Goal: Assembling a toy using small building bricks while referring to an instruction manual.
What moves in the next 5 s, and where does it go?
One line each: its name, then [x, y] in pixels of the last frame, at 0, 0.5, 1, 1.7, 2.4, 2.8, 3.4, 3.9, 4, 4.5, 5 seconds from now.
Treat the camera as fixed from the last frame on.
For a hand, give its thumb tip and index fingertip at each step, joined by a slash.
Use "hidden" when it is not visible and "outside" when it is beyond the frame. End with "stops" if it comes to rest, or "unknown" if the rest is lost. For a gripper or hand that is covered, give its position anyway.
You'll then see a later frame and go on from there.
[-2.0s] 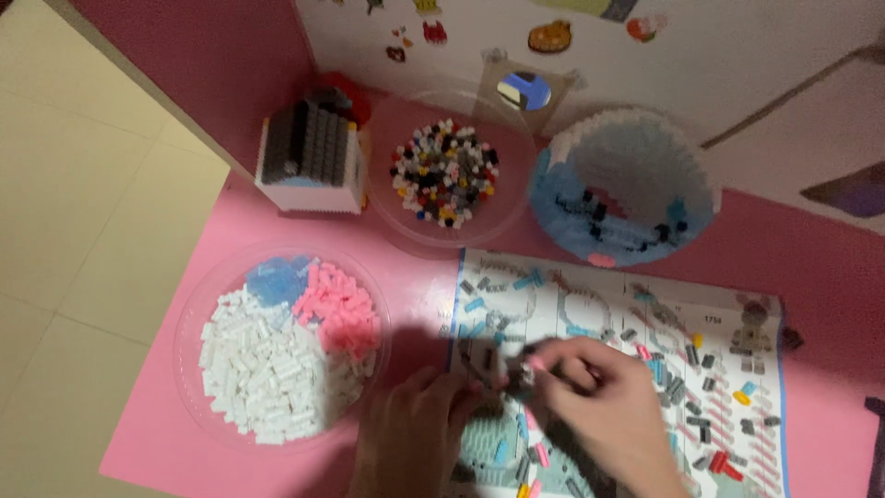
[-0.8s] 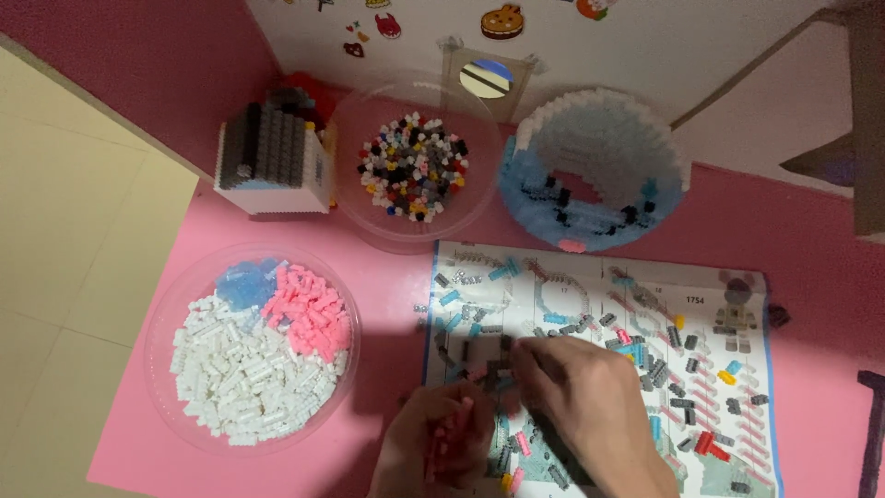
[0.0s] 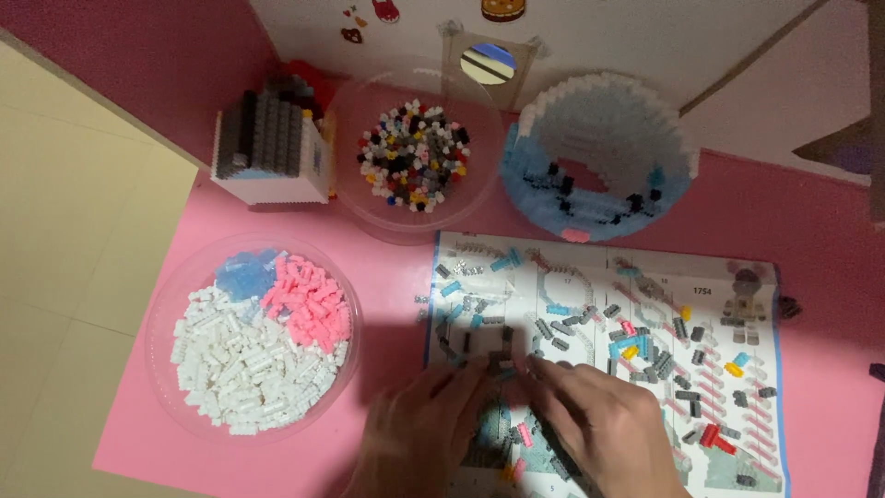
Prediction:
handful of pink bricks: hidden hidden hidden [475, 377] [531, 380] [519, 375] hidden hidden hidden hidden [443, 401]
small bunch of pink bricks: hidden hidden hidden [653, 378] [691, 354] [711, 342] hidden hidden hidden [783, 412] hidden
left hand: [478, 391]/[482, 360] [464, 397]/[472, 371] [460, 383]/[461, 391] [530, 381]/[539, 377] [539, 348]/[537, 368] [502, 304]/[555, 339] [548, 369]/[543, 367] [517, 385]/[512, 377] [525, 384]/[523, 376] [541, 394]/[562, 373] [500, 406]/[507, 414]
right hand: [545, 400]/[537, 363] [528, 401]/[522, 382] [516, 402]/[511, 373] [652, 372]/[643, 379] [697, 321]/[671, 333] [662, 327]/[661, 323] [696, 369]/[678, 392] [556, 414]/[553, 386] [561, 415]/[562, 389] [839, 402]/[803, 396] [664, 406]/[667, 387]

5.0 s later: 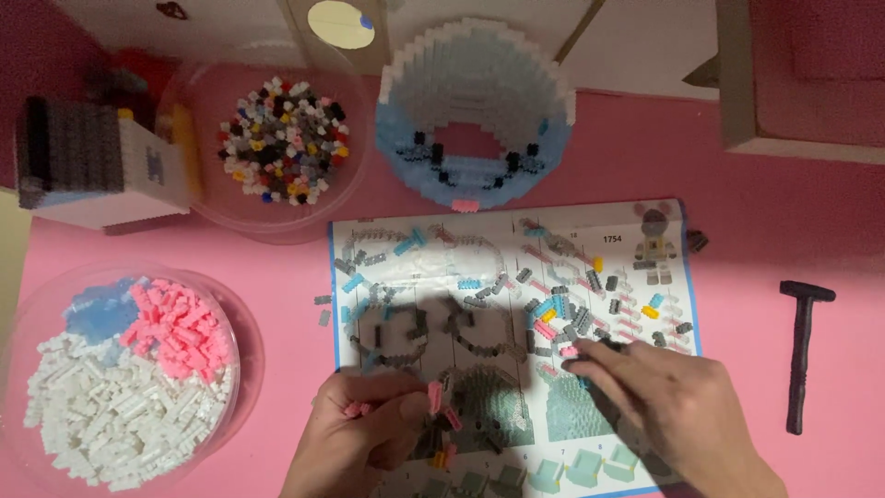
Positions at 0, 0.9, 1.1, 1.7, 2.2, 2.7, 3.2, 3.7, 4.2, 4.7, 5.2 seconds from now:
handful of pink bricks: [358, 409] [267, 453] [244, 466] [322, 414] [384, 372] [492, 328] [498, 326] [474, 330] [469, 339] [470, 362] [268, 392]
small bunch of pink bricks: hidden hidden hidden [456, 351] [490, 354] hidden hidden hidden hidden hidden hidden
small grey brick: hidden hidden hidden [463, 342] [505, 343] [494, 339] [483, 335] [473, 332] [469, 322] [464, 313] [584, 299]
left hand: [421, 401]/[430, 408] [329, 430]/[346, 430] [323, 436]/[338, 423] [439, 391]/[438, 368] [357, 302]/[378, 341] [457, 271]/[521, 245] [469, 268]/[516, 241] [442, 267]/[506, 230] [478, 348]/[496, 256] [459, 296]/[507, 284] [272, 354]/[301, 323]
right hand: [586, 369]/[588, 348] [552, 348]/[555, 331] [552, 338]/[560, 326] [504, 290]/[461, 312] [551, 294]/[486, 303] [659, 383]/[519, 240] [674, 330]/[606, 322] [493, 360]/[489, 327] [518, 349]/[514, 324] [479, 334]/[476, 299] [603, 311]/[604, 293]

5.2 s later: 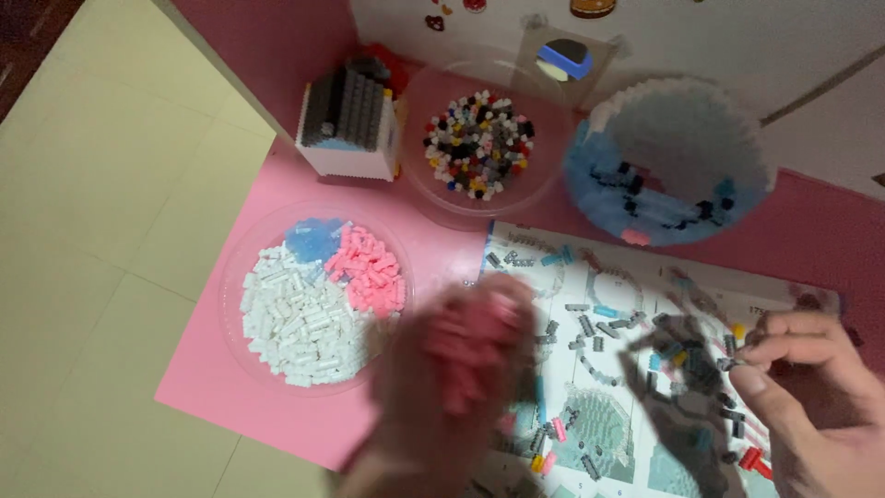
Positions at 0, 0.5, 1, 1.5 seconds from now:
handful of pink bricks: [467, 346] [316, 249] [367, 257] [367, 257]
small grey brick: [727, 364] [689, 381] [674, 384] [669, 384]
left hand: [486, 315]/[517, 298] [274, 203]/[308, 189] [259, 206]/[349, 199] [198, 238]/[248, 205]
right hand: [747, 381]/[754, 364] [700, 404]/[707, 391] [679, 400]/[691, 393] [676, 404]/[691, 393]

